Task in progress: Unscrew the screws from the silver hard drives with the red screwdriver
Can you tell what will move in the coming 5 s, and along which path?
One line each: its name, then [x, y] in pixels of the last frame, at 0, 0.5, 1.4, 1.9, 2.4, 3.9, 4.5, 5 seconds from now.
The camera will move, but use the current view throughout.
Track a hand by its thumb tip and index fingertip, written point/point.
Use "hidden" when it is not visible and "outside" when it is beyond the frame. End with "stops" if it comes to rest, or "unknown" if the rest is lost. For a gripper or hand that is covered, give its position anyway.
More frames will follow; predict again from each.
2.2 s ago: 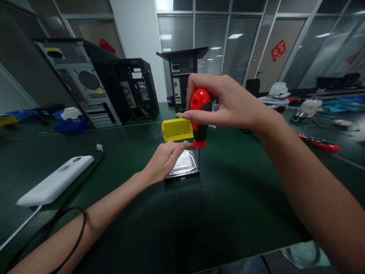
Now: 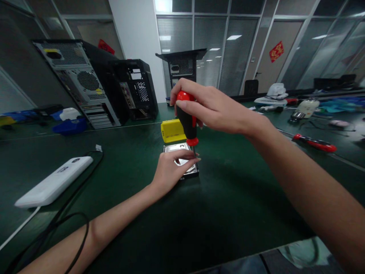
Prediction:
red and black screwdriver: [190, 130] [191, 129] [195, 130] [195, 128] [197, 130] [196, 127] [224, 103] [219, 150]
left hand: [199, 160]/[198, 156] [198, 160]/[200, 154] [178, 140]/[186, 150] [186, 149]/[184, 154] [192, 178]/[194, 156] [193, 175]/[197, 162] [192, 174]/[197, 160] [193, 175]/[196, 155]
right hand: [177, 104]/[171, 105] [178, 99]/[177, 105] [188, 102]/[176, 108] [187, 94]/[184, 107] [186, 96]/[185, 112] [184, 114]/[180, 100] [222, 108]/[230, 98] [222, 160]/[221, 156]

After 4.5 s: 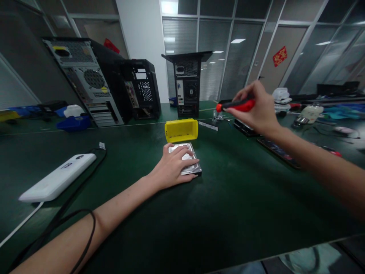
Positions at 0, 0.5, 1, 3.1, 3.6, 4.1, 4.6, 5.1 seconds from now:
red and black screwdriver: [231, 106] [223, 153] [225, 154] stops
silver hard drive: [184, 160] [184, 159] [183, 160] [126, 152] stops
silver hard drive: [244, 125] [244, 125] [244, 125] [244, 125] [249, 123] [246, 121] [242, 119] [188, 155]
left hand: [196, 175]/[201, 162] [197, 176]/[200, 156] [173, 184]/[160, 149] [125, 163]/[105, 152] [151, 148]/[135, 122] [185, 175]/[199, 162] [192, 181]/[194, 153] [176, 160]/[163, 148]
right hand: [229, 110]/[238, 101] [225, 162]/[224, 158] [199, 181]/[193, 154] [141, 165]/[149, 142] [251, 119]/[253, 116] unknown

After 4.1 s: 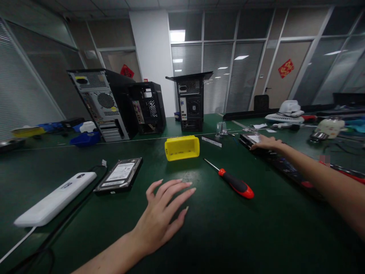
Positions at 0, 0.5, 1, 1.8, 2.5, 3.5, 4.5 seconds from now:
silver hard drive: [251, 141] [246, 139] [180, 191] [187, 190] [196, 187] [195, 188] [204, 198]
left hand: [180, 207]/[195, 193] [187, 216]/[190, 182] [171, 189]/[160, 171] [177, 180]/[178, 167] [176, 181]/[180, 169] [179, 177]/[181, 170] [193, 189]/[180, 167]

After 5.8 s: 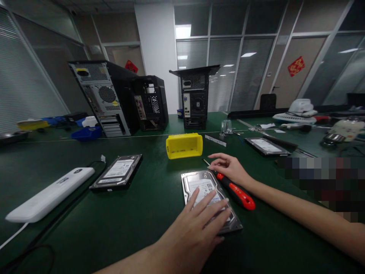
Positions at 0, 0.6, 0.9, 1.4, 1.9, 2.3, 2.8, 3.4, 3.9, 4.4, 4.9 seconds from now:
left hand: [216, 241]/[235, 214] [215, 232]/[236, 210] [213, 228]/[234, 207] [212, 226]/[229, 206] [212, 226]/[230, 206] [213, 227]/[229, 206] [216, 227]/[228, 205] unknown
right hand: [211, 167]/[209, 158] [211, 167]/[209, 161] [210, 166]/[208, 161] [211, 166]/[208, 161] [215, 164]/[207, 162] [214, 164]/[209, 161] [210, 166]/[207, 166] [211, 165]/[207, 166] [211, 166]/[206, 166] [213, 166]/[207, 163] [216, 166]/[206, 166]

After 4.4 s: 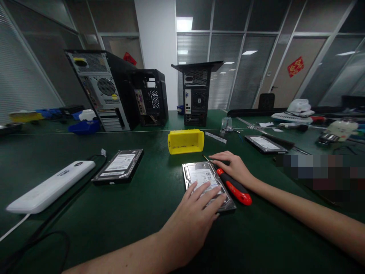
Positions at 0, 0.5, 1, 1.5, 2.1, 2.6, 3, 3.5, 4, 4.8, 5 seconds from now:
red and black screwdriver: [228, 180] [228, 180] [228, 180] [228, 180] [228, 180] [228, 180] [228, 180] [228, 181] [257, 130] [219, 122] [220, 121]
right hand: [214, 161]/[208, 158] [217, 161]/[208, 161] [221, 162]/[208, 161] [221, 162]/[208, 162] [221, 162]/[209, 160] [221, 162]/[208, 162] [220, 161]/[209, 157] [234, 182]/[220, 177] [246, 131]/[247, 126] [213, 108]/[219, 114] [213, 109]/[219, 115]

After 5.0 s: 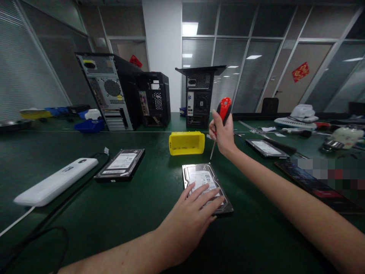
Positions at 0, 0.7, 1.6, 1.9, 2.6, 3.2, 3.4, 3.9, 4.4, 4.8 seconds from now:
right hand: [213, 112]/[219, 118] [210, 115]/[216, 120] [217, 107]/[224, 106] [234, 99]/[218, 107] [228, 98]/[222, 110] [225, 99]/[224, 108] [223, 99]/[222, 108] [218, 98]/[216, 108] [219, 97]/[218, 107] [223, 98]/[219, 108]

